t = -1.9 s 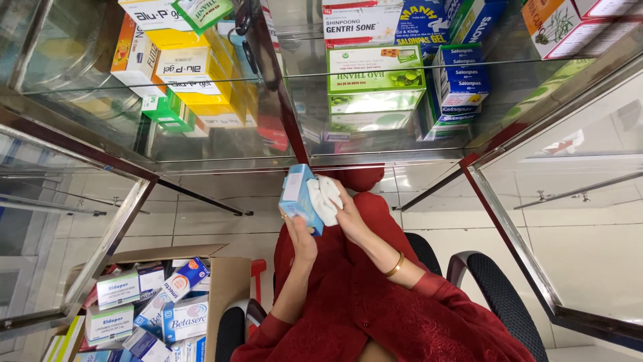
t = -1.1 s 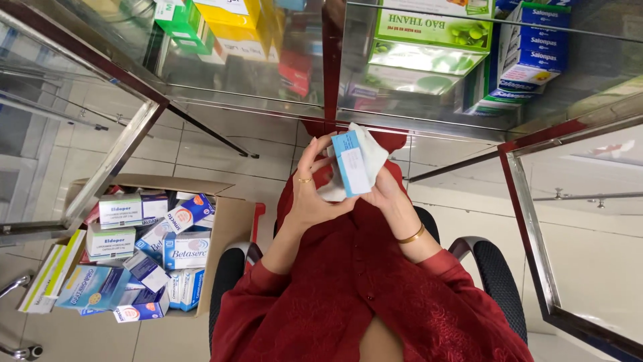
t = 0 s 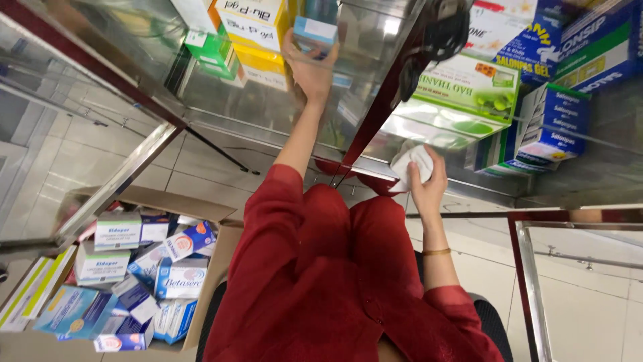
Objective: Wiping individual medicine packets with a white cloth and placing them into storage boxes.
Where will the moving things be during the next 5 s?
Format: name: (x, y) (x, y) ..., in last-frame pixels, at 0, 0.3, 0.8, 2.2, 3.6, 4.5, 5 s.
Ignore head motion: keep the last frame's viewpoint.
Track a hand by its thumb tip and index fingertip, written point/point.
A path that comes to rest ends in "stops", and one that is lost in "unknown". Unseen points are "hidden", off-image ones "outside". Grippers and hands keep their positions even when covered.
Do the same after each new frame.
white cloth: (412, 166) (409, 162) (407, 164) (403, 169) (363, 191) (311, 217) (314, 237)
light blue medicine box: (316, 22) (316, 6) hidden hidden hidden hidden hidden
light blue medicine box with yellow mark: (76, 313) (76, 313) (76, 313) (76, 313) (64, 303) (279, 224) (305, 242)
left hand: (337, 46)/(290, 29) (338, 6)/outside outside (246, 143)/(242, 119) (102, 321)/(59, 340) (264, 232)/(239, 216) (324, 260)/(295, 228)
right hand: (412, 163)/(425, 146) (409, 160)/(420, 144) (407, 162)/(419, 146) (401, 166)/(415, 149) (366, 191)/(382, 172) (311, 208)/(298, 186) (297, 234)/(301, 210)

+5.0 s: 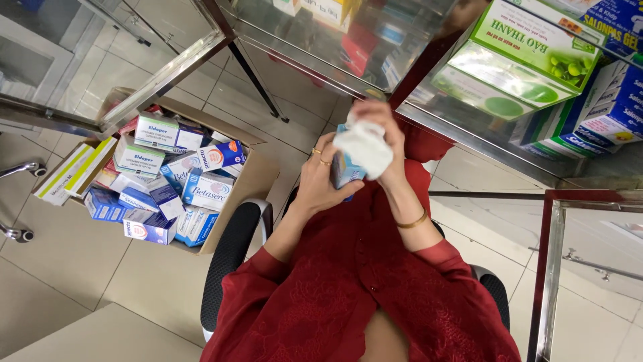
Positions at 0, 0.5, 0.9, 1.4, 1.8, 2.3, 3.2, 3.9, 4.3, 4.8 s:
white cloth: (366, 149) (332, 169) (328, 179) (396, 142) (433, 113) (433, 111) (428, 116) (425, 118) (420, 123) (418, 121)
light blue medicine box with yellow mark: (347, 163) (313, 137) (333, 144) (327, 108) outside outside outside outside stops
blue and white Smecta box: (147, 232) (147, 232) (147, 232) (147, 232) (147, 232) (147, 232) (147, 232) (147, 232) (147, 232) (112, 252)
left hand: (363, 183)/(345, 141) (341, 151)/(296, 121) (310, 133)/(341, 140) (318, 105)/(299, 83) (390, 3)/outside outside outside (195, 144)/(174, 138) (160, 249)/(81, 231) (151, 256)/(74, 249)
right hand: (350, 140)/(358, 121) (344, 163)/(333, 144) (332, 189)/(325, 168) (394, 148)/(407, 132) (429, 121)/(445, 105) (428, 118)/(444, 100) (425, 122)/(439, 106) (422, 126)/(436, 110) (413, 131)/(428, 118) (410, 128)/(424, 111)

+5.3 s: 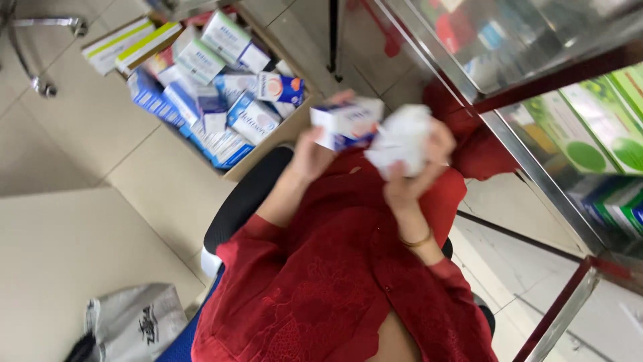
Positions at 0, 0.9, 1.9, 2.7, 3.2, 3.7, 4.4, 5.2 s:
white cloth: (402, 141) (414, 156) (515, 158) (521, 149) (526, 154) (484, 160) (398, 141) (436, 143)
blue and white Smecta box: (347, 123) (387, 134) (405, 5) outside outside hidden hidden hidden
blue and white Smecta box: (211, 111) (211, 111) (211, 111) (211, 111) (211, 111) (202, 105) (323, 104) (398, 150)
left hand: (319, 127)/(351, 95) (375, 125)/(403, 126) (395, 25)/outside outside (400, 8)/outside (222, 106)/(180, 95) (308, 114)/(305, 89) (402, 167)/(406, 119)
right hand: (396, 164)/(428, 133) (397, 163)/(418, 136) (505, 161)/(529, 151) (510, 150)/(536, 141) (517, 158)/(541, 149) (517, 159)/(500, 134) (402, 152)/(420, 133) (453, 138)/(443, 117)

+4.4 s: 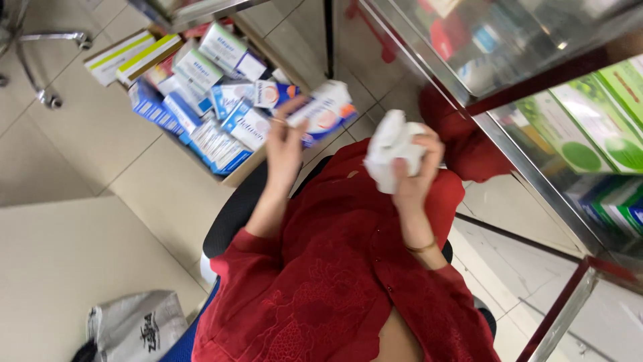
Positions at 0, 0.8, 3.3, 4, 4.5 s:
white cloth: (394, 149) (433, 149) (518, 152) (518, 143) (443, 158)
blue and white Smecta box: (321, 113) (405, 158) hidden hidden hidden
blue and white Smecta box: (275, 95) (275, 95) hidden (279, 100) (320, 103)
left hand: (305, 123)/(302, 99) (400, 174)/(402, 126) outside (272, 119)/(270, 79) (304, 95)/(304, 71)
right hand: (398, 160)/(415, 140) (450, 144)/(440, 123) (504, 162)/(533, 143) (509, 153)/(529, 139) (453, 156)/(465, 146)

